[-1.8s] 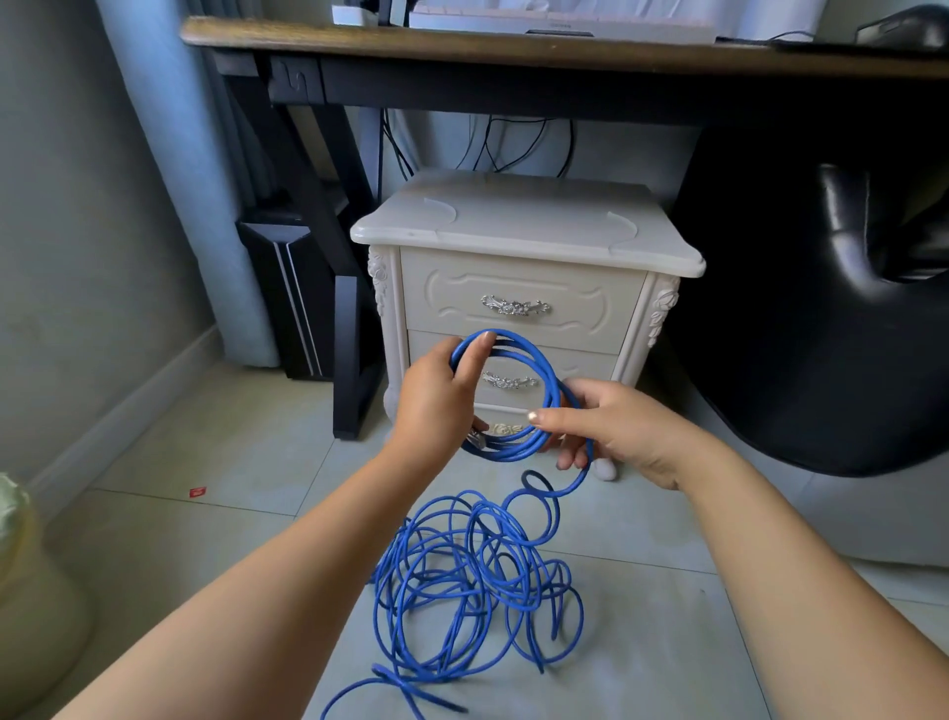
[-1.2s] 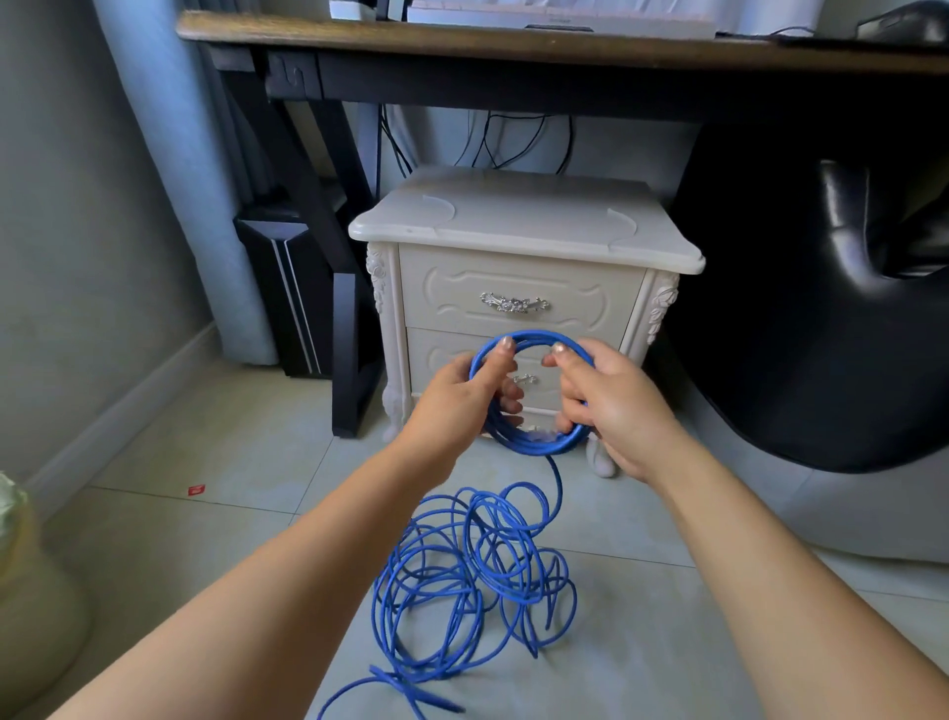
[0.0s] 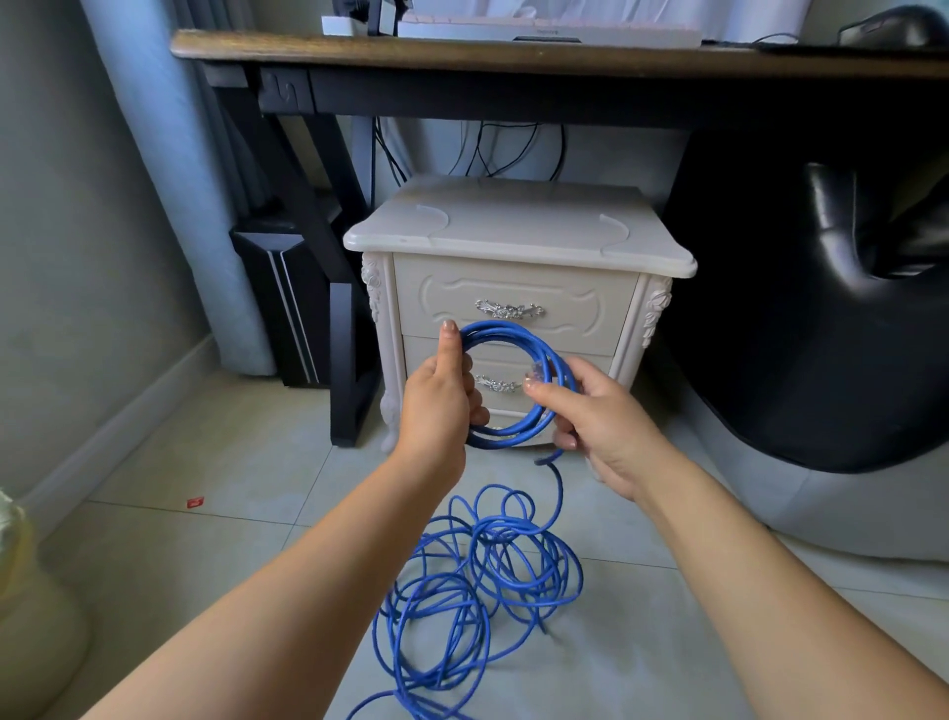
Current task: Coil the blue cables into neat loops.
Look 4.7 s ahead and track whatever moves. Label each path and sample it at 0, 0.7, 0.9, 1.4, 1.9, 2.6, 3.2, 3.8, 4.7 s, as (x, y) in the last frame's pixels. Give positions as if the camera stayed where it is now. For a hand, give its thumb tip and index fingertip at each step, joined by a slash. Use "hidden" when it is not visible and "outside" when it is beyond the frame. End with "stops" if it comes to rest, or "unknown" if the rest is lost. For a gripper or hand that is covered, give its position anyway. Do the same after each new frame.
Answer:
long blue network cable: (492, 527) (483, 546) (480, 547) (477, 529) (493, 531) (489, 554) (495, 542) (497, 545) (502, 519)
left hand: (449, 322)/(463, 368) (537, 377)/(512, 417) (537, 401)/(511, 423) (471, 326)/(466, 367) (465, 319)/(473, 365) (546, 391)/(512, 425) (476, 322)/(464, 371) (526, 373)/(526, 389) (467, 359)/(506, 405)
right hand: (523, 381)/(526, 380) (530, 409)/(519, 386) (524, 412)/(511, 363) (509, 420)/(511, 421) (506, 380)/(512, 389) (524, 406)/(514, 416) (516, 416)/(525, 411) (523, 387)/(526, 391) (587, 332)/(597, 374)

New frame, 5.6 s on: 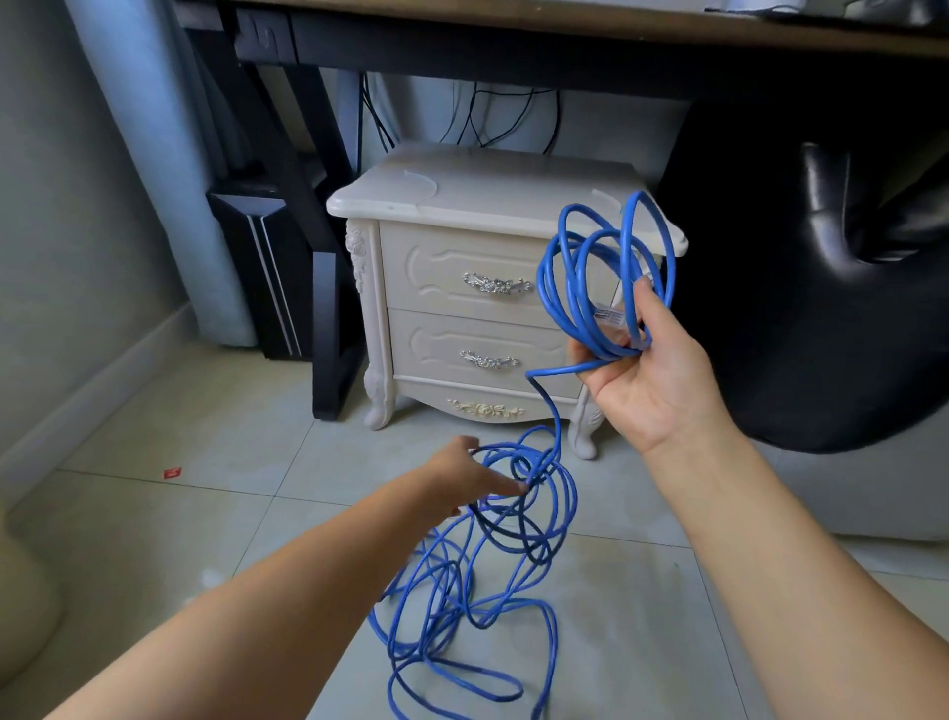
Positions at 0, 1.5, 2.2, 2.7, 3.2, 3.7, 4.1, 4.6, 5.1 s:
long blue network cable: (534, 468) (470, 487) (463, 506) (469, 488) (480, 505) (457, 500) (452, 525) (439, 520) (439, 519)
left hand: (531, 485)/(485, 439) (458, 391)/(455, 403) (477, 403)/(512, 405) (528, 378)/(520, 361) (546, 405)/(533, 393) (498, 337)/(520, 368) (518, 437)/(502, 438) (454, 394)/(459, 412) (475, 397)/(460, 416)
right hand: (631, 280)/(624, 302) (575, 360)/(587, 391) (546, 382)/(561, 405) (556, 358)/(580, 394) (547, 382)/(570, 411) (538, 380)/(551, 405) (509, 420)/(522, 431) (469, 368)/(508, 430) (493, 386)/(486, 409)

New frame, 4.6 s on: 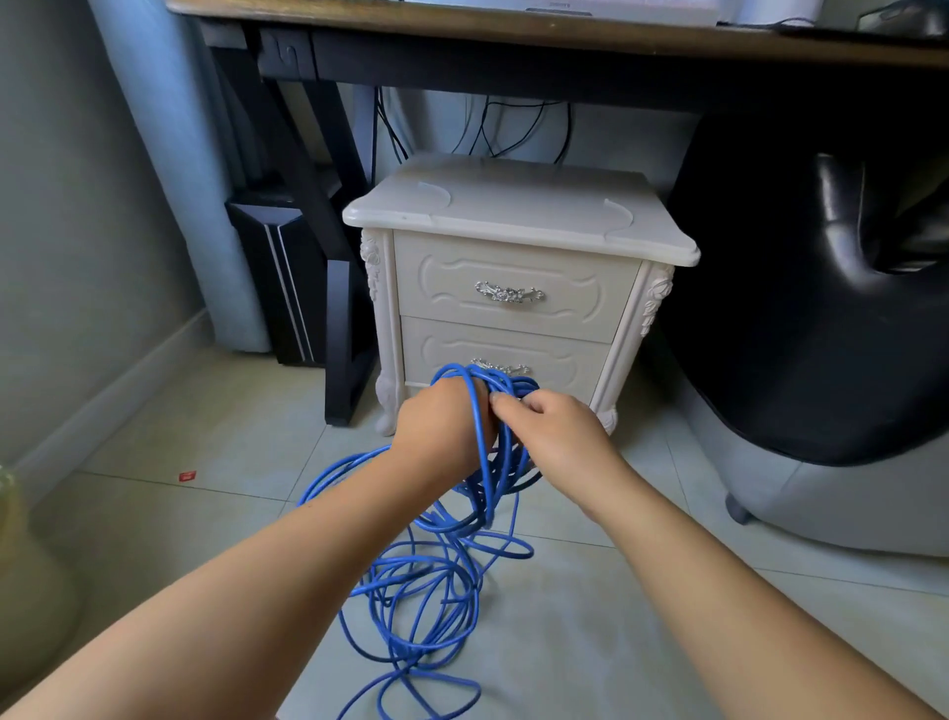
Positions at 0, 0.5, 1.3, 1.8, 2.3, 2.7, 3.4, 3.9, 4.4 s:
long blue network cable: (452, 527) (453, 526) (449, 517) (479, 493) (475, 513) (477, 522) (470, 521) (474, 517) (471, 536)
left hand: (467, 402)/(473, 420) (488, 406)/(474, 424) (507, 392)/(486, 406) (467, 325)/(457, 363) (470, 322)/(465, 353) (507, 369)/(504, 372) (482, 320)/(474, 361) (468, 329)/(488, 365) (515, 385)/(487, 400)
right hand: (484, 377)/(522, 438) (506, 395)/(500, 418) (512, 400)/(505, 403) (581, 422)/(576, 413) (500, 380)/(505, 367) (524, 381)/(533, 382) (496, 410)/(508, 401) (529, 380)/(531, 372) (508, 399)/(513, 388)

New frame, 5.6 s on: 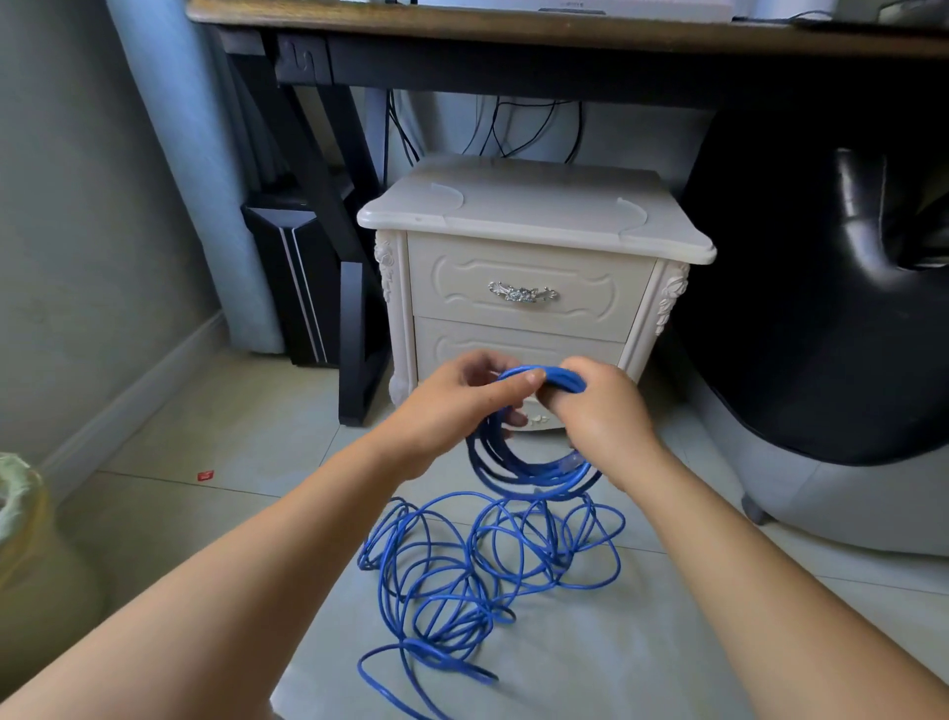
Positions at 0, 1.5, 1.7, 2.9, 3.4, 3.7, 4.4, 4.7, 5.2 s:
long blue network cable: (489, 531) (485, 538) (486, 529) (485, 535) (495, 521) (503, 518) stops
left hand: (544, 381)/(531, 386) (565, 389)/(528, 402) (532, 340)/(521, 383) (536, 371)/(518, 388) (473, 317)/(492, 351) (534, 351)/(544, 371) (533, 348)/(513, 386) (479, 312)/(481, 365) (513, 336)/(516, 375)
right hand: (540, 387)/(555, 402) (542, 397)/(541, 372) (530, 395)/(537, 356) (524, 395)/(542, 365) (532, 389)/(535, 382) (580, 369)/(588, 362) (534, 391)/(537, 389) (534, 382)/(534, 379) (558, 385)/(558, 374)

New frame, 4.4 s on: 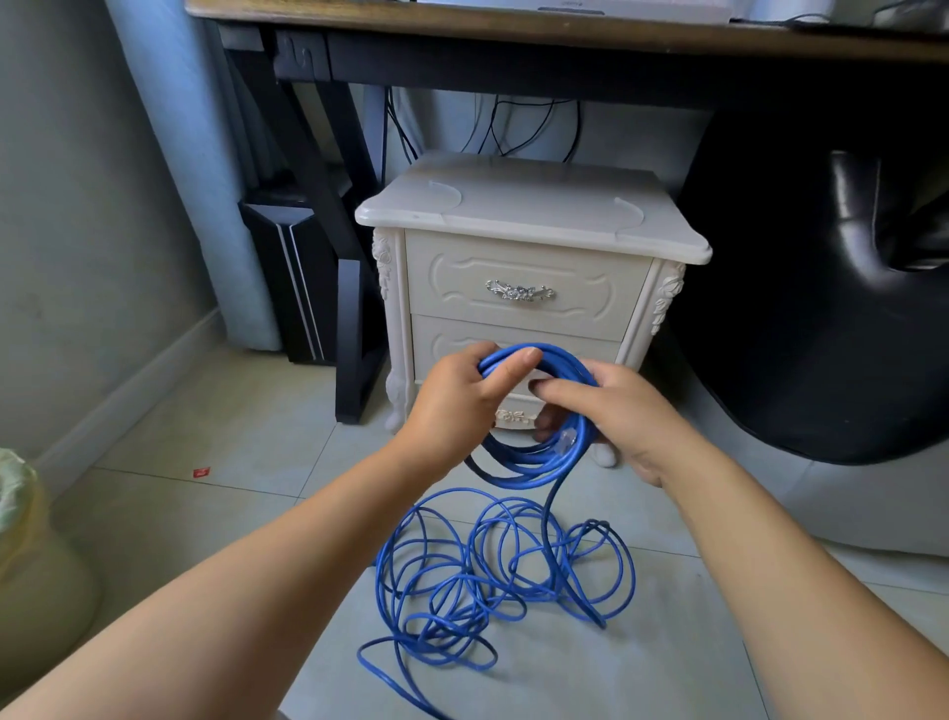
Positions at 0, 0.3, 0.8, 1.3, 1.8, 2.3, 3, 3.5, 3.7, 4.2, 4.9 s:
long blue network cable: (497, 523) (497, 517) (498, 517) (489, 537) (483, 511) (477, 518) (495, 533) (502, 531) (489, 534) stops
left hand: (529, 346)/(509, 383) (476, 309)/(478, 363) (509, 334)/(512, 372) (555, 393)/(528, 405) (459, 285)/(460, 326) (445, 284)/(459, 326) (549, 373)/(538, 371) (505, 327)/(490, 368) (470, 307)/(473, 354) (527, 363)/(521, 374) (522, 335)/(504, 375)
right hand: (530, 388)/(533, 387) (530, 379)/(530, 376) (553, 383)/(554, 372) (531, 400)/(526, 323) (504, 431)/(499, 420) (520, 351)/(513, 352) (555, 377)/(556, 382) (517, 392)/(525, 385) (520, 408)/(526, 389) (544, 376)/(550, 379) (538, 380)/(536, 390)

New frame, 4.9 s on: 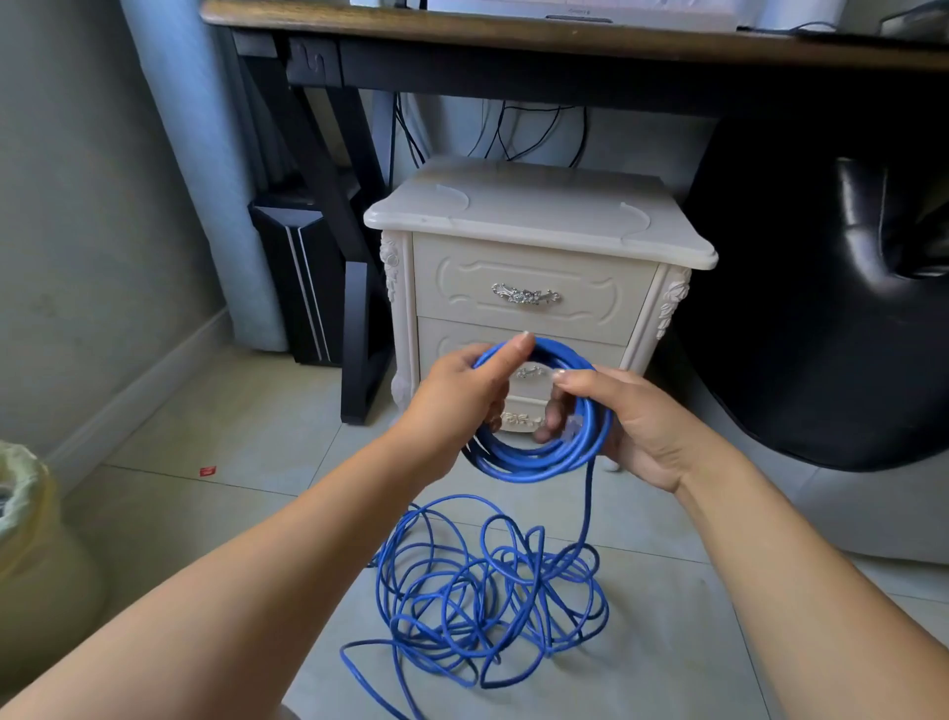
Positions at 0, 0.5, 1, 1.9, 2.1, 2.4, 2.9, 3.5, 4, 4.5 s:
long blue network cable: (497, 537) (501, 532) (503, 530) (499, 520) (504, 518) (505, 537) (504, 548) (508, 518) (507, 534) (501, 528)
left hand: (529, 337)/(512, 377) (487, 313)/(488, 369) (552, 377)/(545, 392) (495, 323)/(508, 368) (519, 332)/(525, 376) (554, 392)/(547, 407) (566, 398)/(540, 426) (484, 313)/(494, 362) (547, 381)/(539, 400) (525, 339)/(511, 376)
right hand: (545, 382)/(543, 392) (532, 382)/(547, 373) (550, 398)/(550, 379) (539, 393)/(551, 386) (564, 391)/(569, 383) (551, 405)/(550, 386) (538, 432)/(524, 375) (539, 379)/(556, 385) (544, 412)/(534, 407) (541, 387)/(542, 390)

